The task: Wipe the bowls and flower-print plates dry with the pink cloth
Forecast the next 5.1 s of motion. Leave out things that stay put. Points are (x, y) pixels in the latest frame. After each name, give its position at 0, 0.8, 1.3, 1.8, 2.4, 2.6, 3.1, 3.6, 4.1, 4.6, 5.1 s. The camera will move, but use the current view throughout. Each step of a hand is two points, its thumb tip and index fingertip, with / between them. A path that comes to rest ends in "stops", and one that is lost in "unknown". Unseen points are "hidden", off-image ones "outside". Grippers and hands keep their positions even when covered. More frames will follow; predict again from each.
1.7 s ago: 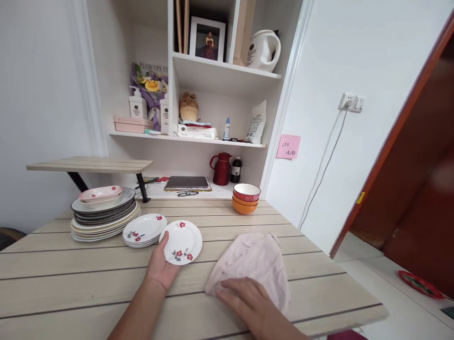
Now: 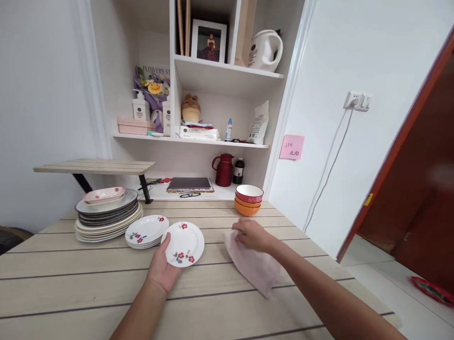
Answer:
small white flower-print plate: (184, 244) (184, 245) (194, 248) (181, 245) (186, 237) (193, 247) (184, 241) (186, 244) (192, 251) (194, 249) (190, 245)
pink cloth: (254, 262) (231, 259) (225, 227) (183, 232) (188, 251) (194, 252) (193, 254) (192, 255) (192, 254) (195, 248) (189, 241)
left hand: (174, 234)/(181, 230) (174, 235)/(182, 231) (185, 234)/(196, 233) (174, 230)/(190, 223) (179, 229)/(197, 228) (190, 232)/(203, 231) (175, 230)/(191, 227) (179, 231)/(193, 227) (189, 233)/(198, 235) (189, 233)/(200, 231) (184, 231)/(196, 226)
right hand: (241, 237)/(235, 238) (242, 257)/(233, 249) (230, 226)/(219, 222) (184, 257)/(178, 248) (191, 261)/(182, 247) (194, 250)/(186, 246) (199, 248)/(190, 246) (198, 248)/(189, 243) (195, 250)/(182, 245) (201, 244)/(197, 242) (193, 256)/(187, 232)

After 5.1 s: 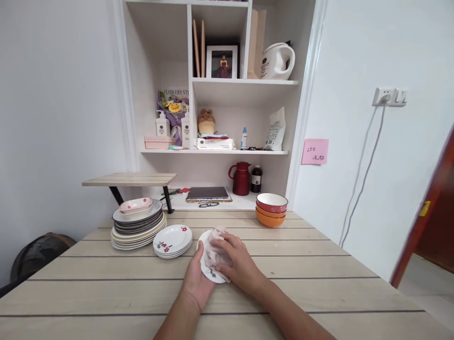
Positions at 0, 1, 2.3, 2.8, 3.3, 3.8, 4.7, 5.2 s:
small white flower-print plate: (216, 256) (223, 266) (202, 248) (224, 265) (212, 253) (215, 253) (203, 247) (223, 263)
pink cloth: (215, 251) (219, 257) (220, 255) (221, 252) (216, 258) (224, 248) (219, 256) (221, 251)
left hand: (209, 241)/(221, 236) (212, 241)/(227, 242) (182, 238)/(198, 228) (211, 240)/(228, 237) (196, 238)/(216, 233) (194, 236)/(214, 231) (182, 237)/(198, 226) (210, 240)/(227, 237)
right hand: (220, 268)/(212, 242) (221, 256)/(215, 241) (226, 255)/(219, 240) (227, 251)/(222, 234) (223, 258)/(215, 241) (229, 250)/(223, 234) (227, 256)/(218, 240) (229, 251)/(223, 235)

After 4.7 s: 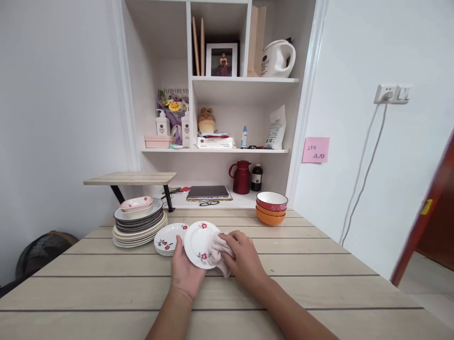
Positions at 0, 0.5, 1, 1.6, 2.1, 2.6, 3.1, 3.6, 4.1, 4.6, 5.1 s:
small white flower-print plate: (203, 245) (222, 260) (210, 250) (207, 247) (220, 257) (219, 258) (203, 245) (223, 261) (208, 249) (215, 253) (224, 267)
pink cloth: (219, 254) (221, 249) (216, 260) (217, 257) (225, 246) (214, 261) (219, 254) (222, 250) (216, 259) (223, 248) (216, 258)
left hand: (182, 235)/(198, 224) (210, 238)/(226, 235) (194, 236)/(211, 231) (191, 235)/(207, 229) (206, 236)/(223, 232) (207, 238)/(223, 237) (183, 235)/(200, 225) (210, 238)/(227, 235) (193, 236)/(210, 231) (198, 236)/(215, 229) (211, 239)/(228, 238)
right hand: (227, 253)/(218, 238) (228, 249)/(222, 234) (223, 258)/(213, 242) (226, 257)/(214, 243) (232, 248)/(223, 233) (219, 260)/(210, 242) (227, 254)/(217, 239) (229, 249)/(222, 233) (221, 260)/(213, 243) (228, 250)/(222, 236) (219, 258)/(214, 238)

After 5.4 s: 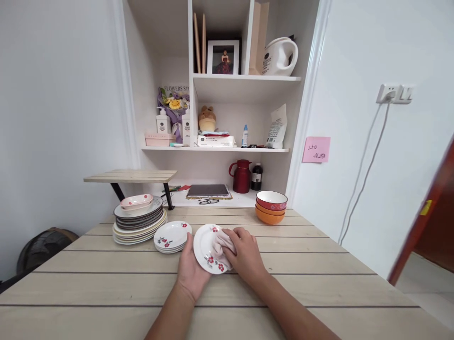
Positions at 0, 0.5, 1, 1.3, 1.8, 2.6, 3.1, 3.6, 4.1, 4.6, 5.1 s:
small white flower-print plate: (213, 249) (223, 264) (203, 242) (223, 264) (205, 244) (203, 242) (223, 257) (215, 248) (212, 248) (216, 241) (216, 242)
pink cloth: (221, 246) (215, 255) (216, 257) (214, 254) (216, 256) (217, 253) (221, 246) (212, 259) (216, 263) (219, 259) (220, 260)
left hand: (196, 233)/(214, 228) (210, 236)/(228, 235) (183, 233)/(200, 223) (210, 236)/(226, 235) (187, 233)/(203, 225) (183, 233)/(197, 222) (209, 235)/(227, 232) (201, 233)/(218, 232) (215, 247)/(217, 243) (216, 247)/(218, 238) (215, 239)/(215, 235)
right hand: (227, 248)/(222, 232) (220, 255)/(213, 236) (222, 257)/(213, 240) (219, 253)/(213, 234) (221, 256)/(214, 240) (222, 253)/(216, 236) (227, 245)/(224, 229) (216, 257)/(211, 237) (221, 255)/(216, 229) (246, 222)/(245, 216) (224, 239)/(214, 242)

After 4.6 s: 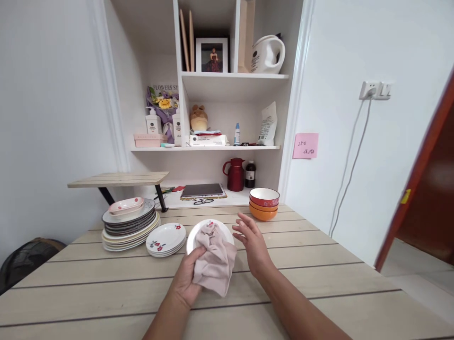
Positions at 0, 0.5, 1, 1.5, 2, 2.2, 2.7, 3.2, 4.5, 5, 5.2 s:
small white flower-print plate: (210, 243) (210, 244) (217, 245) (221, 243) (222, 243) (223, 242) (223, 241) (219, 244) (217, 247) (221, 243) (223, 242)
pink cloth: (214, 261) (215, 262) (221, 257) (230, 250) (226, 250) (230, 254) (225, 252) (222, 254) (222, 256) (227, 259) (227, 257)
left hand: (210, 248)/(213, 239) (209, 240)/(210, 236) (204, 241)/(199, 235) (236, 265)/(241, 247) (221, 256)/(231, 241) (231, 263)/(239, 250) (225, 256)/(229, 240) (217, 253)/(219, 233) (212, 249)/(215, 236) (211, 255)/(218, 241) (223, 255)/(219, 240)
right hand: (240, 221)/(239, 215) (218, 240)/(208, 243) (225, 236)/(214, 239) (237, 225)/(219, 234) (234, 226)/(219, 231) (237, 226)/(220, 234) (237, 225)/(219, 230) (233, 226)/(215, 232) (229, 229)/(212, 234) (234, 227)/(216, 233) (237, 226)/(217, 232)

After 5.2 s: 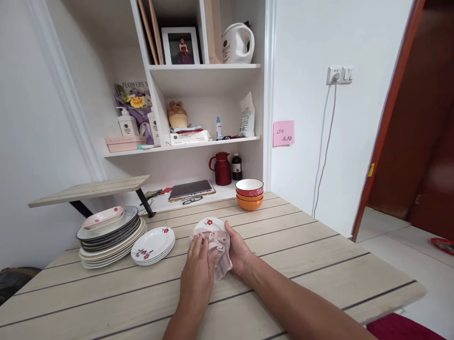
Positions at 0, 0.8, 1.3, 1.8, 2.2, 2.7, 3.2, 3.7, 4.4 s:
small white flower-print plate: (211, 240) (209, 243) (206, 244) (206, 244) (207, 244) (199, 253) (206, 255) (208, 249) (205, 245)
pink cloth: (216, 253) (210, 253) (208, 252) (213, 254) (218, 261) (215, 266) (205, 258) (209, 247) (208, 247)
left hand: (211, 252)/(207, 238) (204, 251)/(206, 240) (203, 250)/(202, 237) (207, 251)/(209, 235) (213, 255)/(216, 243) (198, 248)/(201, 232) (183, 243)/(182, 229) (211, 256)/(216, 254) (210, 253)/(203, 234)

